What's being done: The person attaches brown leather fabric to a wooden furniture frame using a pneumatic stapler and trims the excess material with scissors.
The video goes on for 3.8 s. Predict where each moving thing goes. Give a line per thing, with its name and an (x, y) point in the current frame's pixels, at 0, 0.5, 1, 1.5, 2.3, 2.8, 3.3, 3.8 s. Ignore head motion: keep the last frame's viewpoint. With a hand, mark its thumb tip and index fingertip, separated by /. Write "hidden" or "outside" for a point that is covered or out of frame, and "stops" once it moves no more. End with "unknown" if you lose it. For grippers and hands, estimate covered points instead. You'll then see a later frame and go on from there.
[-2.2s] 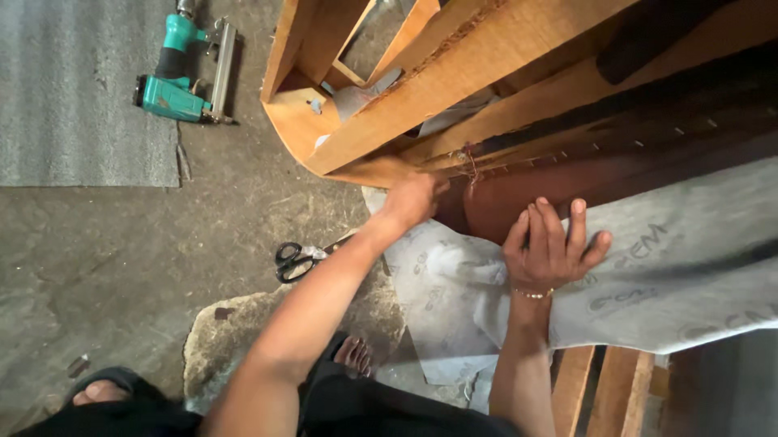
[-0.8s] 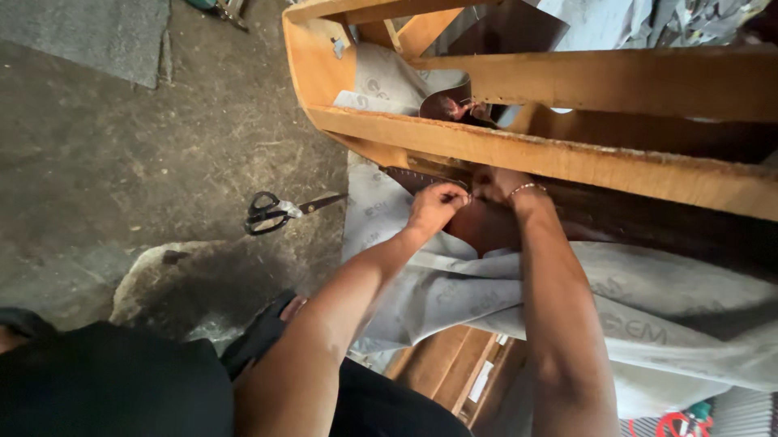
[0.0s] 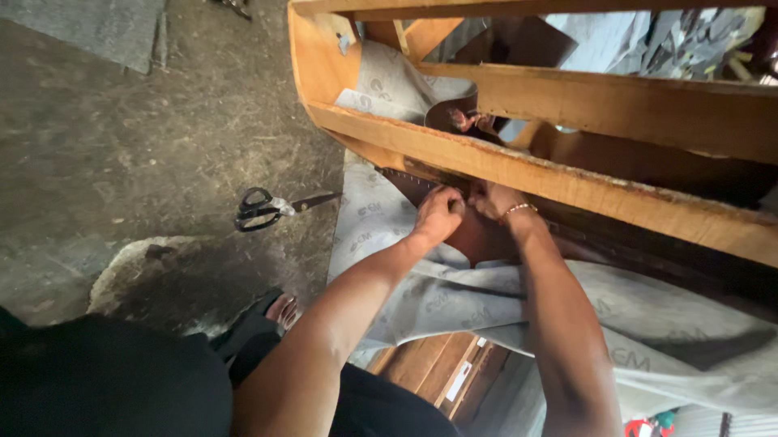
teal pneumatic stapler with blue hose: (233, 6) (233, 6) (233, 6) outside (438, 238) (453, 240) (451, 243) (454, 248)
brown leather sheet with grey printed backing: (517, 282) (510, 281) (485, 260) (470, 279) (484, 274) (489, 282) stops
left hand: (458, 201)/(458, 199) (450, 196)/(431, 188) (385, 176)/(386, 166) outside (427, 237)/(415, 236) (453, 224)/(444, 230) (455, 228)/(446, 239) (469, 226)/(456, 235)
right hand: (478, 199)/(474, 191) (473, 199)/(475, 185) (464, 191)/(468, 153) (470, 201)/(479, 181) (474, 190)/(482, 179) (480, 194)/(473, 186) (482, 193)/(476, 183) (485, 192)/(478, 181)

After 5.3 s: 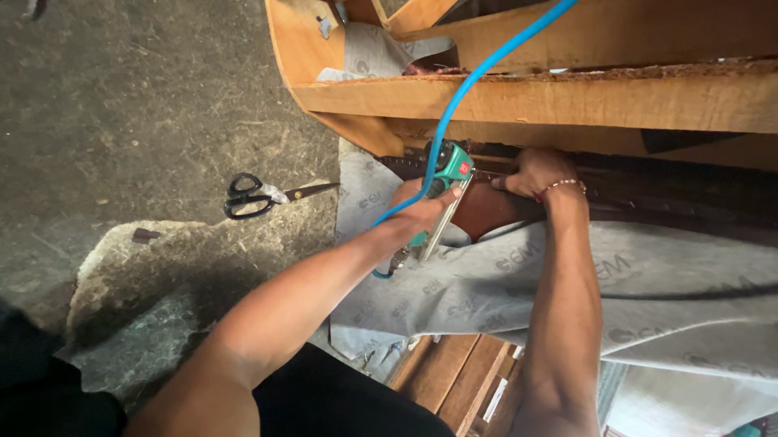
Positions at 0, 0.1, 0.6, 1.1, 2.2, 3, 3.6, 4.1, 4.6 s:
teal pneumatic stapler with blue hose: (438, 198) (439, 194) (270, 126) outside hidden hidden hidden hidden hidden
brown leather sheet with grey printed backing: (511, 267) (511, 263) (518, 255) (569, 265) (534, 261) (503, 240) (523, 239) (520, 244) (539, 255)
left hand: (459, 193)/(445, 199) (462, 194)/(447, 189) (281, 124)/(278, 127) (370, 181)/(392, 176) (428, 167)/(440, 160) (454, 177)/(455, 174) (452, 165)/(452, 158) (455, 169)/(444, 166) (452, 167)/(445, 163)
right hand: (494, 186)/(518, 175) (494, 185)/(521, 172) (420, 229)/(431, 210) (597, 281)/(601, 263) (491, 193)/(488, 177) (489, 166)/(497, 154) (470, 183)/(470, 172) (455, 204)/(464, 173) (446, 208)/(456, 171)

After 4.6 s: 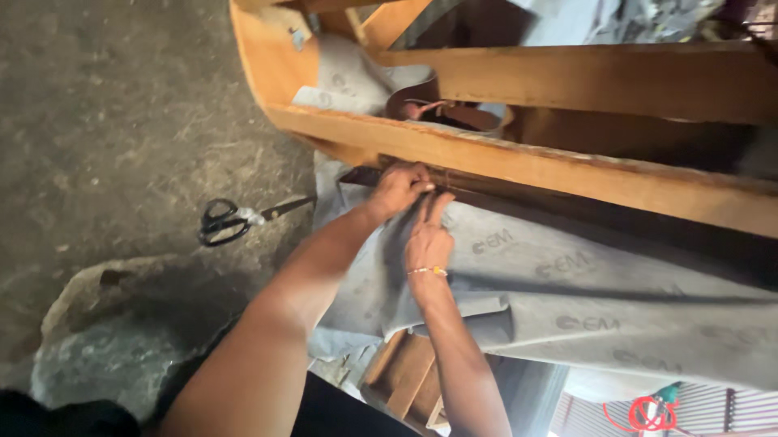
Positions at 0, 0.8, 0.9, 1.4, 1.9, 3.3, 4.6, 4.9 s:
teal pneumatic stapler with blue hose: hidden outside outside (154, 82) (404, 224) (402, 212) (416, 218) (391, 214)
brown leather sheet with grey printed backing: (511, 273) (497, 278) (516, 281) (511, 287) (489, 284) (493, 273) (497, 257) (493, 264)
left hand: (429, 187)/(421, 183) outside unknown
right hand: (424, 230)/(434, 195) (421, 226)/(447, 203) (418, 226)/(441, 203) (424, 231)/(439, 201) (424, 243)/(433, 205) (412, 229)/(436, 208) (508, 270)/(528, 260) (507, 273)/(527, 261)

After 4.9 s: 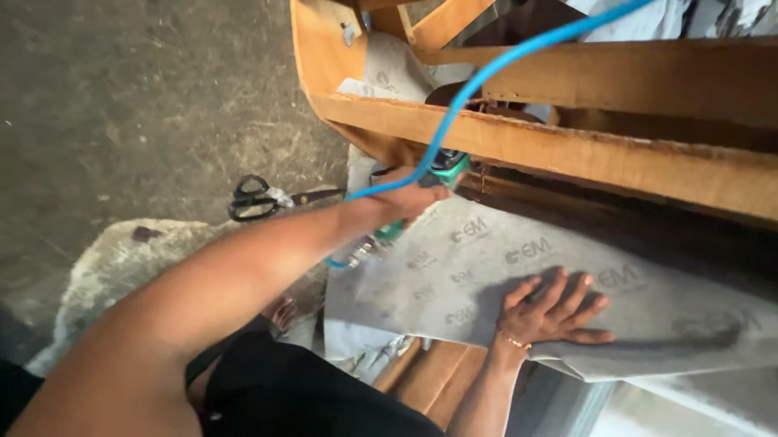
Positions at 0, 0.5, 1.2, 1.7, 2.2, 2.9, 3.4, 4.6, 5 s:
teal pneumatic stapler with blue hose: (419, 200) (278, 137) (267, 76) stops
brown leather sheet with grey printed backing: (523, 273) (511, 295) (510, 288) (502, 284) (489, 268) (494, 262) (481, 255) stops
left hand: (449, 198)/(430, 212) (284, 146)/(282, 144) (370, 213)/(385, 188) (351, 204)/(349, 190) (310, 209)/(314, 189) (380, 181)/(384, 174) (377, 200)/(381, 184) (380, 184)/(382, 175) (371, 201)/(374, 192)
right hand: (537, 284)/(561, 273) (466, 255)/(477, 239) (393, 308)/(407, 293) (376, 246)/(382, 230) (377, 210)/(378, 200) (411, 196)/(415, 185) (381, 215)/(397, 184) (372, 216)/(390, 185) (378, 215)/(387, 189)

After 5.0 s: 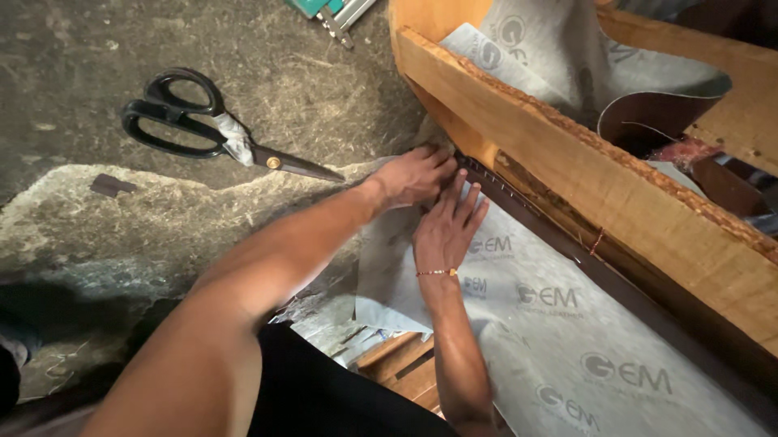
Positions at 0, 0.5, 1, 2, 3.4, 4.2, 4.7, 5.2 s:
teal pneumatic stapler with blue hose: (332, 13) (332, 13) (332, 13) (332, 13) (332, 13) (327, 191) outside hidden
left hand: (428, 189)/(436, 177) (449, 160)/(445, 154) (446, 162)/(443, 160) (457, 167)/(446, 164) (246, 30)/outside (278, 194)/(289, 137) unknown
right hand: (430, 211)/(455, 183) (427, 211)/(458, 191) (433, 205)/(453, 181) (424, 199)/(448, 168) (434, 193)/(449, 166) (431, 202)/(452, 173) (424, 201)/(449, 176) unknown

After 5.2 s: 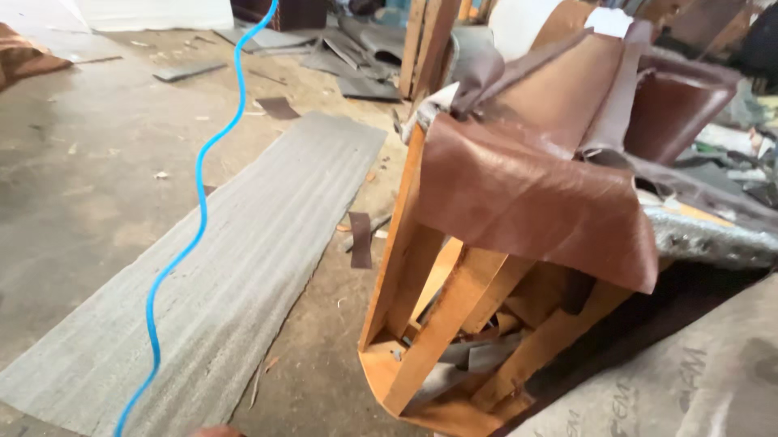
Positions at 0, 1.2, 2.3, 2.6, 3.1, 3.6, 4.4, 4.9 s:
teal pneumatic stapler with blue hose: hidden outside outside outside outside outside (430, 436) (429, 427)
left hand: (256, 430)/(250, 429) outside outside outside outside outside outside (438, 428)/outside

